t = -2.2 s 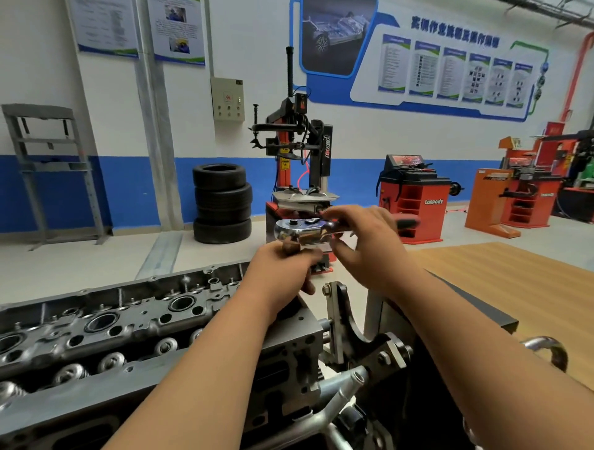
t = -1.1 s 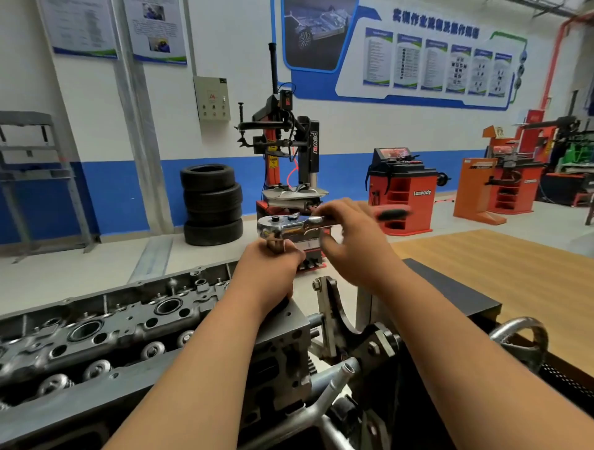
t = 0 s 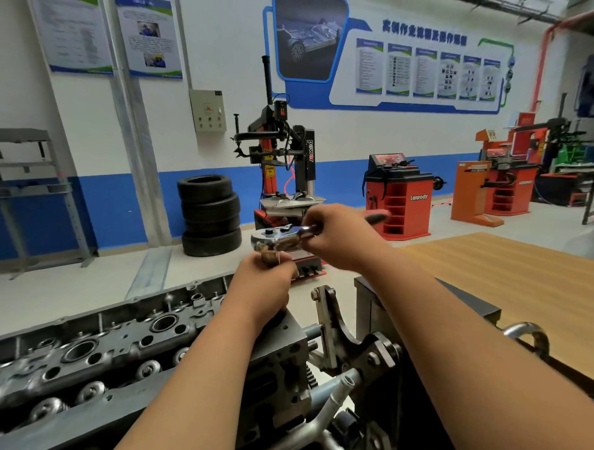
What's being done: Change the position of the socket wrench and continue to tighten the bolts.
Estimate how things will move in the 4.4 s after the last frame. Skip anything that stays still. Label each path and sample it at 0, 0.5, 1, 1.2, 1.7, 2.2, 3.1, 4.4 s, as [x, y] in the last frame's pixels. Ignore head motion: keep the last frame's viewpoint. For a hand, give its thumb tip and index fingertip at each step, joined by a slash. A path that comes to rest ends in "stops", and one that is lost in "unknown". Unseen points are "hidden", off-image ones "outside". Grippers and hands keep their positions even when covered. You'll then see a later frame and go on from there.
ratchet socket wrench with red and black handle: [308, 230] [312, 233] [320, 232] [266, 235] [321, 231] [294, 229] [355, 260] [285, 227]
left hand: [289, 267]/[304, 267] [284, 259]/[296, 266] [286, 267]/[299, 270] [285, 261]/[293, 270] [285, 261]/[300, 267] [287, 263]/[294, 271] [283, 263]/[285, 272] [282, 266]/[288, 274]
right hand: [297, 236]/[304, 233] [302, 242]/[311, 231] [309, 249]/[309, 237] [268, 239]/[259, 229] [303, 245]/[308, 216] [290, 240]/[288, 217] [313, 316]/[327, 248] [289, 240]/[283, 219]

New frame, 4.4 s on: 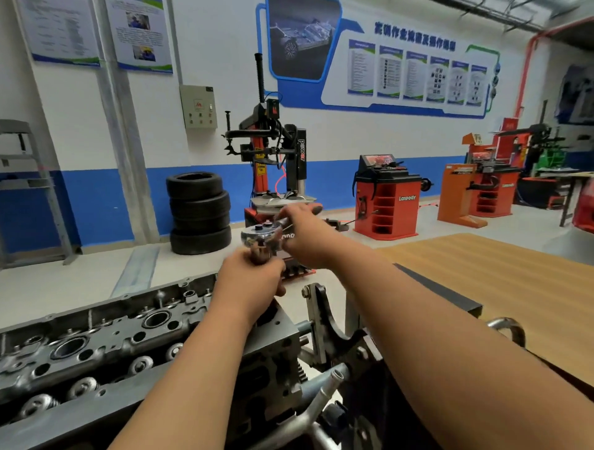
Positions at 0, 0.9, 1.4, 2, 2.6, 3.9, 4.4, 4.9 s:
ratchet socket wrench with red and black handle: [278, 225] [335, 238] [308, 228] [298, 225] [342, 267] [335, 242] [272, 225] [335, 246]
right hand: [283, 238]/[277, 218] [329, 263]/[327, 216] [310, 252]/[307, 214] [307, 240]/[300, 216] [312, 323]/[319, 248] [322, 271]/[321, 226] [274, 238]/[261, 216] [314, 273]/[321, 224]

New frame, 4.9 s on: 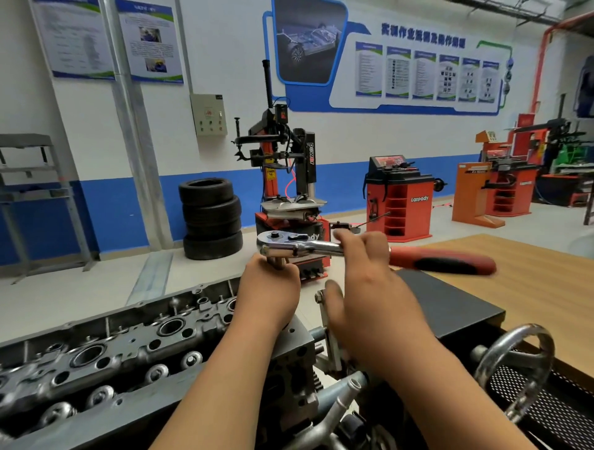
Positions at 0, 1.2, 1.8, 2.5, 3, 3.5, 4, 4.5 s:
ratchet socket wrench with red and black handle: [348, 251] [333, 238] [333, 239] [289, 231] [356, 274] [271, 235] [356, 255] [265, 237]
left hand: [280, 266]/[287, 274] [291, 266]/[292, 265] [276, 262]/[286, 274] [302, 260]/[303, 266] [303, 263]/[298, 272] [299, 258]/[296, 271] [300, 264]/[293, 279] [295, 262]/[292, 270]
right hand: [327, 279]/[333, 229] [326, 251]/[327, 230] [326, 255]/[327, 226] [285, 243]/[280, 226] [320, 315]/[333, 238] [278, 247]/[273, 224] [344, 300]/[339, 223] [281, 244]/[272, 231]

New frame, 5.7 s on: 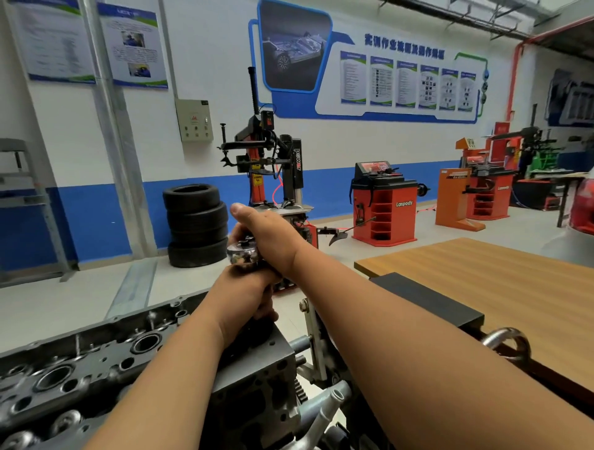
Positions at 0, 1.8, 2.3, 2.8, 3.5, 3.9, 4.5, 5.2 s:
ratchet socket wrench with red and black handle: [246, 249] [270, 240] [262, 249] [316, 241] [342, 258] [302, 244] [346, 303] [275, 239]
left hand: [277, 280]/[273, 287] [283, 276]/[285, 284] [273, 278]/[274, 294] [274, 274]/[283, 277] unknown
right hand: [231, 205]/[230, 248] [273, 192]/[247, 221] [218, 219]/[234, 239] [231, 216]/[246, 205] [237, 257]/[264, 204] [274, 247]/[271, 222] [246, 348]/[262, 259] [271, 245]/[270, 229]

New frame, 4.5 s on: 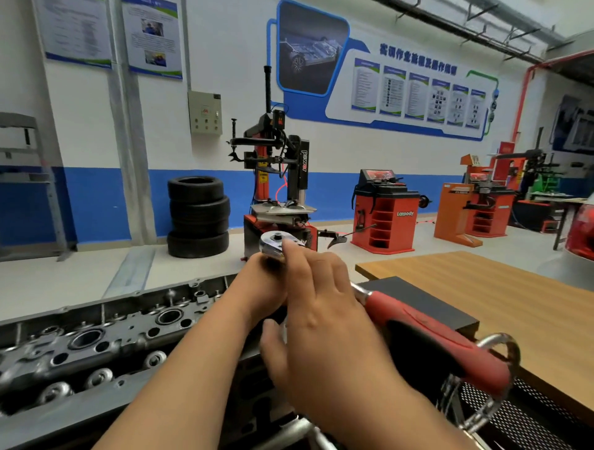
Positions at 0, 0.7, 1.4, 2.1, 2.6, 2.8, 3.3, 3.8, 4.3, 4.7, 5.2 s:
ratchet socket wrench with red and black handle: [360, 294] [292, 232] [331, 239] [319, 237] [331, 241] [280, 233] [343, 249] [307, 234] [300, 232] [345, 253] [272, 233]
left hand: [293, 262]/[297, 270] [297, 267]/[305, 276] [298, 267]/[302, 274] [290, 266]/[301, 267] [298, 268]/[309, 273] [289, 271]/[297, 275] [288, 272]/[294, 288] [296, 268]/[312, 268] [287, 266]/[299, 265] [286, 269]/[293, 276] [284, 273]/[290, 279]
right hand: [271, 323]/[289, 246] [287, 238]/[286, 223] [310, 259]/[301, 215] [312, 251]/[303, 204] [305, 260]/[301, 219] [277, 248]/[266, 219] [321, 278]/[319, 223] [306, 255]/[304, 213] [312, 254]/[294, 214] [332, 283]/[332, 225] [273, 250]/[264, 221]

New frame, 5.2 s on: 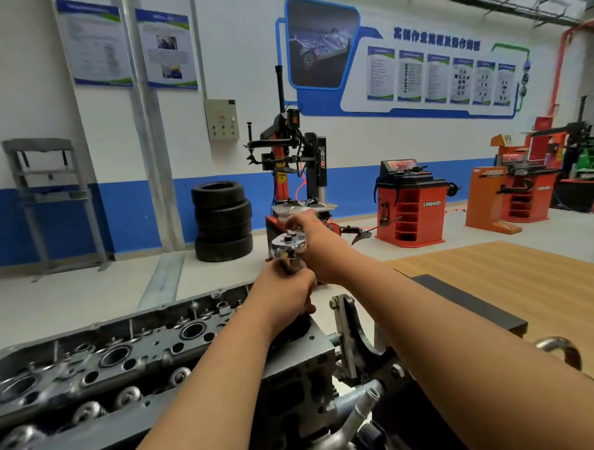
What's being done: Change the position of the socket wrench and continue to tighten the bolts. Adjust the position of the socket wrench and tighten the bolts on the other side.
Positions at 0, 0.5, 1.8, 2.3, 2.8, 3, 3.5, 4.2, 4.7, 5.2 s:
ratchet socket wrench with red and black handle: [291, 239] [380, 273] [207, 304] [357, 233] [233, 330] [373, 306] [292, 237] [217, 155] [289, 210] [286, 221]
left hand: [306, 280]/[312, 288] [308, 279]/[313, 290] [273, 305]/[275, 293] [276, 309]/[287, 307] [274, 325]/[259, 317] [270, 308]/[279, 312] [279, 318]/[287, 316] [294, 315]/[271, 303] [294, 312]/[287, 303] [294, 311]/[300, 306]
right hand: [293, 256]/[282, 227] [351, 349]/[348, 261] [231, 280]/[250, 276] [312, 221]/[300, 246] [216, 335]/[230, 327] [323, 302]/[311, 299] [271, 220]/[273, 252] [219, 138]/[247, 161] [298, 191]/[326, 221] [294, 202]/[314, 233]

